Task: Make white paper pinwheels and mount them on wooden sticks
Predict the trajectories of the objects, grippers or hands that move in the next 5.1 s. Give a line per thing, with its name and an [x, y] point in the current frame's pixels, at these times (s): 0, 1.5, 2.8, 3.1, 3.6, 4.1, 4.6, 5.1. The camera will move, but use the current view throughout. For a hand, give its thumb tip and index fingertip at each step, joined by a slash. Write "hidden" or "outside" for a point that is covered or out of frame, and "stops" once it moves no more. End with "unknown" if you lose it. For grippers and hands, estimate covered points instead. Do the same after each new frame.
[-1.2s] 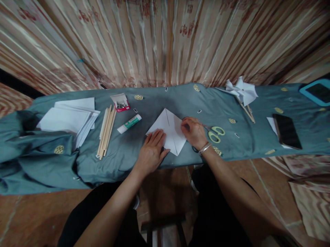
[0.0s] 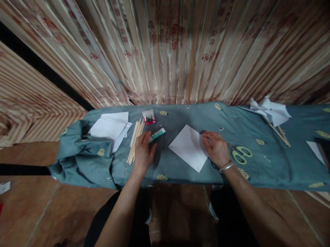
green and white glue stick: [157, 134] [208, 134] [204, 136] [203, 135] [201, 136] [199, 137] [200, 138] [201, 138]
white glue stick cap: [148, 140] [162, 139] stops
left hand: [155, 143]/[152, 132] [164, 140]/[164, 132] [196, 164]/[196, 152] stops
right hand: [204, 138]/[200, 137] [210, 129]/[207, 135] [197, 137]/[200, 140] [195, 137]/[199, 139] [193, 139]/[197, 140] [192, 140]/[196, 141] [192, 141]/[197, 142] [194, 142]/[198, 142]

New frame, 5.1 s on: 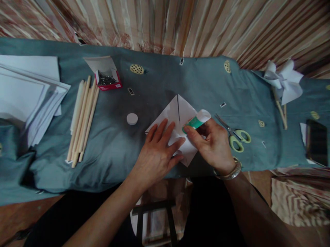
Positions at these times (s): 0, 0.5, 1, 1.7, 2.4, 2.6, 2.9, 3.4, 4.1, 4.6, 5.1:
green and white glue stick: [196, 121] [198, 120] [198, 117] [195, 116] [203, 123] [195, 127] [189, 131] [188, 135] [185, 138] [127, 120] [121, 123]
white glue stick cap: [132, 119] [132, 119] [132, 119] [132, 119] [132, 119] [135, 117] [155, 128] [162, 137] [164, 140] [104, 130] [103, 133]
left hand: [182, 157]/[184, 140] [182, 157]/[184, 140] [181, 156]/[184, 140] [181, 156]/[184, 140] [132, 122]/[131, 106] [137, 122]/[136, 112] [158, 136]/[154, 122] [166, 146]/[160, 132] [168, 150]/[163, 135] [124, 133]/[118, 122] [168, 161]/[175, 152]
right hand: [185, 128]/[190, 127] [187, 126]/[192, 126] [187, 123]/[192, 124] [183, 122]/[188, 124] [209, 118]/[199, 119] [202, 121]/[191, 122] [200, 128]/[193, 127] [198, 135]/[193, 132] [192, 141]/[187, 137] [196, 142]/[191, 135] [196, 159]/[184, 149]

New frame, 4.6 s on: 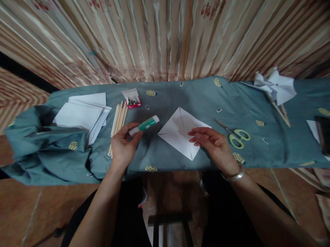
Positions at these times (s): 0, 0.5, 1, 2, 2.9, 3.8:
left hand: [145, 133]/[141, 127] [176, 154]/[181, 146] [181, 155]/[183, 149] [182, 149]/[185, 147] [182, 145]/[185, 142] [182, 143]/[185, 141]
right hand: [194, 136]/[191, 132] [199, 152]/[189, 145] [199, 150]/[189, 143] [192, 147]/[188, 143] [189, 138]/[188, 141] [190, 138]/[189, 140]

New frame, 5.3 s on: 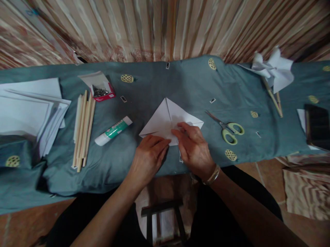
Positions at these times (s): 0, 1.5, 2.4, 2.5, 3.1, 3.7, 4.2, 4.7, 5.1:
white paper square with diagonal cuts: [171, 126] [170, 127] [166, 134] [166, 135] [164, 138] stops
left hand: [168, 146]/[171, 142] [156, 145]/[163, 140] [174, 166]/[175, 158] [173, 165]/[174, 159] [168, 167]/[170, 163] [168, 167]/[173, 159] stops
right hand: [181, 140]/[171, 132] [193, 121]/[192, 111] [190, 138]/[188, 145] [191, 138]/[188, 144] [180, 155]/[177, 154] [171, 145]/[170, 146] stops

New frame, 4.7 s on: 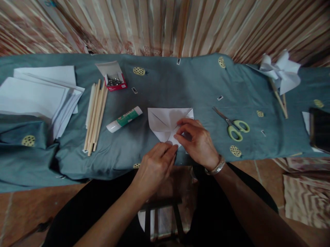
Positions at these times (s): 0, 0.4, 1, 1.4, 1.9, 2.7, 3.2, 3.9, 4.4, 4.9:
white paper square with diagonal cuts: [172, 128] [172, 128] [172, 128] [172, 128] [171, 127] [172, 127] [170, 132] [179, 139] [177, 138] [176, 140]
left hand: [175, 154]/[179, 148] [174, 155]/[179, 148] [174, 155]/[179, 148] [174, 155]/[179, 149] [175, 155]/[177, 152] [167, 154]/[174, 145] [154, 147]/[164, 141] [186, 165]/[186, 158] [180, 162]/[183, 157] [170, 154]/[173, 151]
right hand: [178, 134]/[178, 137] [178, 135]/[178, 137] [179, 135]/[174, 136] [178, 137]/[169, 135] [172, 142]/[163, 138] [191, 111]/[186, 107] [193, 124]/[194, 129] [201, 148]/[205, 156] [195, 153]/[191, 146] [188, 147]/[182, 146]

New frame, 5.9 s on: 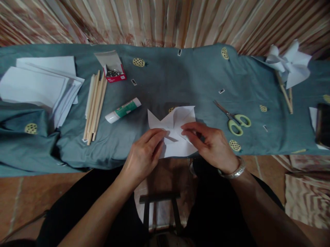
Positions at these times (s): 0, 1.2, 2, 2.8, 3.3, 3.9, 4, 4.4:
left hand: [162, 143]/[168, 133] [174, 157]/[178, 152] [174, 151]/[179, 140] [173, 150]/[180, 138] [174, 149]/[180, 138] stops
right hand: [188, 133]/[182, 130] [184, 141]/[181, 140] [182, 136]/[180, 132] [183, 135]/[180, 133] [183, 135]/[180, 134] [186, 136]/[170, 132] [185, 136]/[171, 132] [188, 136]/[174, 133]

